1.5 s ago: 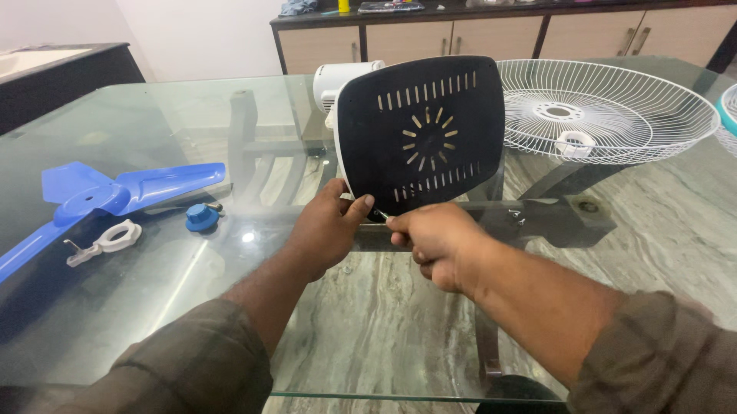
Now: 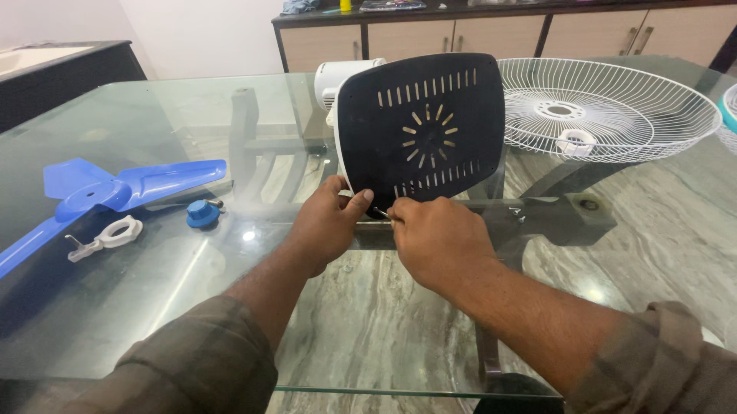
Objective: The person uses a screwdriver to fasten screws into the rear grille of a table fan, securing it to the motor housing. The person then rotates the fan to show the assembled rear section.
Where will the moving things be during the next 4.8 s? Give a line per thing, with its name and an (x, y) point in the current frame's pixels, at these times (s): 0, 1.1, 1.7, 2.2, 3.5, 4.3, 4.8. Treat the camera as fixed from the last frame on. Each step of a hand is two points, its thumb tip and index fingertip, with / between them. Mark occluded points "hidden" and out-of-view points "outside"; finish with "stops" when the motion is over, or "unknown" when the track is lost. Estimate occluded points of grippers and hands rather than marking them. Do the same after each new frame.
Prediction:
green-handled screwdriver: (388, 216) (388, 214) (407, 232) (390, 214) stops

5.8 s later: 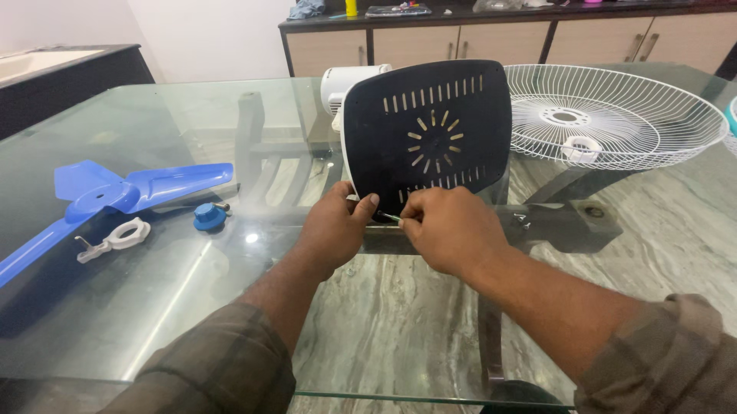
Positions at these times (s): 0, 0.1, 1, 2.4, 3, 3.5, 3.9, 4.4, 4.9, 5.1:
table fan body with black slotted base: (433, 138) (433, 139) (437, 141) (400, 141) (406, 137) stops
green-handled screwdriver: (397, 220) (393, 218) (422, 237) (550, 180) (581, 198) (566, 200) (563, 201) (568, 198) (587, 190) (581, 188)
left hand: (373, 198)/(363, 197) (374, 197)/(365, 196) (369, 190)/(360, 184) (344, 202)/(302, 172) (408, 206)/(400, 183) (524, 227)/(517, 224) (527, 219)/(528, 220) (499, 211)/(494, 214) (413, 204)/(411, 207) (415, 206)/(413, 208)
right hand: (403, 222)/(408, 222) (400, 223)/(406, 226) (403, 213)/(398, 228) (524, 189)/(536, 182) (564, 213)/(571, 212) (558, 213)/(564, 212) (556, 212)/(565, 210) (558, 213)/(564, 211) (565, 204)/(576, 206) (551, 191)/(562, 193)

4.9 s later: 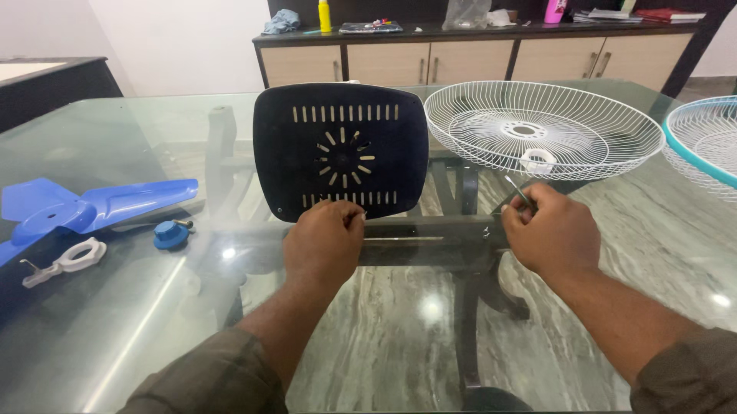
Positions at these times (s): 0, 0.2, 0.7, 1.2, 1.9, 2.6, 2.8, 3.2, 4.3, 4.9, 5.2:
green-handled screwdriver: (524, 198) (516, 196) (443, 205) (443, 204) (444, 205) (440, 204) (440, 205) (440, 204) (428, 221) (417, 225) (417, 226)
small silver screw: (364, 213) (367, 215) (375, 218) (398, 212) (404, 212) (396, 209) (395, 210) (396, 211) (405, 211) stops
left hand: (359, 216)/(359, 219) (361, 218)/(361, 220) (368, 222)/(369, 223) (395, 212)/(394, 213) (398, 210)/(392, 216) (392, 207)/(386, 210) (394, 207)/(385, 213) (391, 210)/(387, 215) (314, 202)/(259, 189) (315, 203)/(264, 199) (315, 204)/(264, 199)
right hand: (505, 212)/(515, 213) (490, 200)/(499, 202) (421, 201)/(412, 190) (417, 204)/(412, 191) (412, 213)/(408, 194) (409, 215)/(403, 196) (409, 217)/(405, 197) (408, 218)/(405, 200) (423, 229)/(426, 223) (420, 236)/(422, 225) (418, 235)/(420, 227)

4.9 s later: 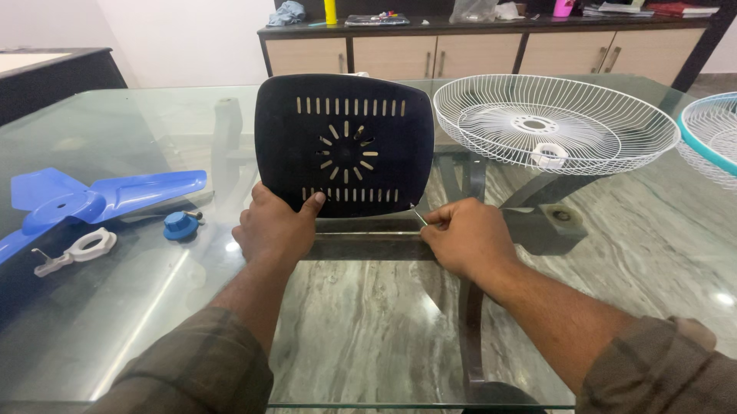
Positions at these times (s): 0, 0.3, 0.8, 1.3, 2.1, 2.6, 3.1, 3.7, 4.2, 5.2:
green-handled screwdriver: (425, 223) (425, 224) (425, 220) (433, 217) (431, 213) (432, 214) (430, 212) (445, 236) stops
right hand: (427, 234)/(429, 223) (426, 233)/(427, 224) (429, 226)/(428, 221) (436, 224)/(436, 217) (434, 220)/(434, 232) (432, 223)/(435, 225) (431, 219)/(434, 224) (431, 217)/(432, 226) (431, 215)/(431, 226) (428, 221)/(429, 228)

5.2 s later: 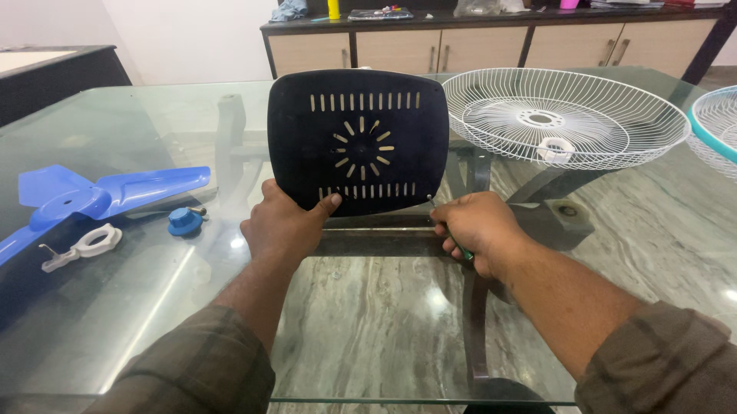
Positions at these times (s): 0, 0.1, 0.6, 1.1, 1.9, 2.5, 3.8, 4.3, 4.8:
green-handled screwdriver: (453, 236) (453, 236) (450, 228) (445, 204) (443, 203) (443, 200) (441, 200) (440, 200) (446, 199)
left hand: (337, 199)/(286, 197) (337, 199)/(286, 196) (338, 201)/(286, 193) (322, 185)/(296, 186) (308, 185)/(293, 172) (312, 187)/(305, 175) stops
right hand: (434, 216)/(435, 223) (434, 216)/(436, 223) (435, 210)/(435, 223) (449, 209)/(444, 212) (441, 213)/(444, 207) (450, 207)/(447, 214) (445, 206)/(438, 207) (444, 203)/(439, 205) (445, 198)/(441, 203)

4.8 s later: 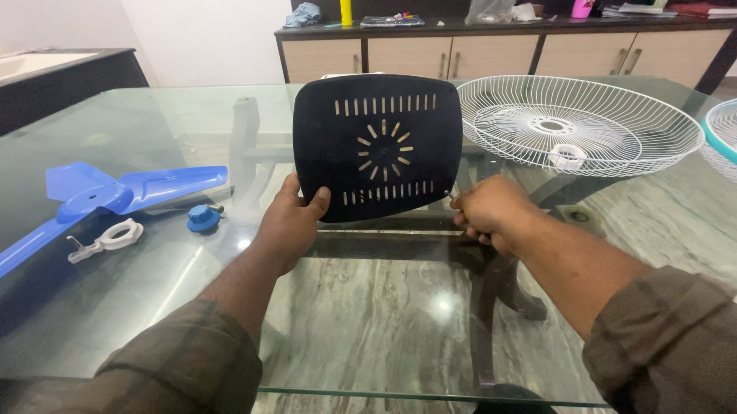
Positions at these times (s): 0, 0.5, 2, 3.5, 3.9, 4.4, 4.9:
green-handled screwdriver: (457, 204) (468, 224) (461, 224) (474, 219) (472, 220) (469, 220) (477, 212)
left hand: (325, 189)/(316, 173) (330, 192)/(316, 175) (337, 192)/(322, 181) (342, 201)/(328, 190) (341, 200)/(324, 191) (339, 200)/(325, 188) (341, 199)/(334, 187)

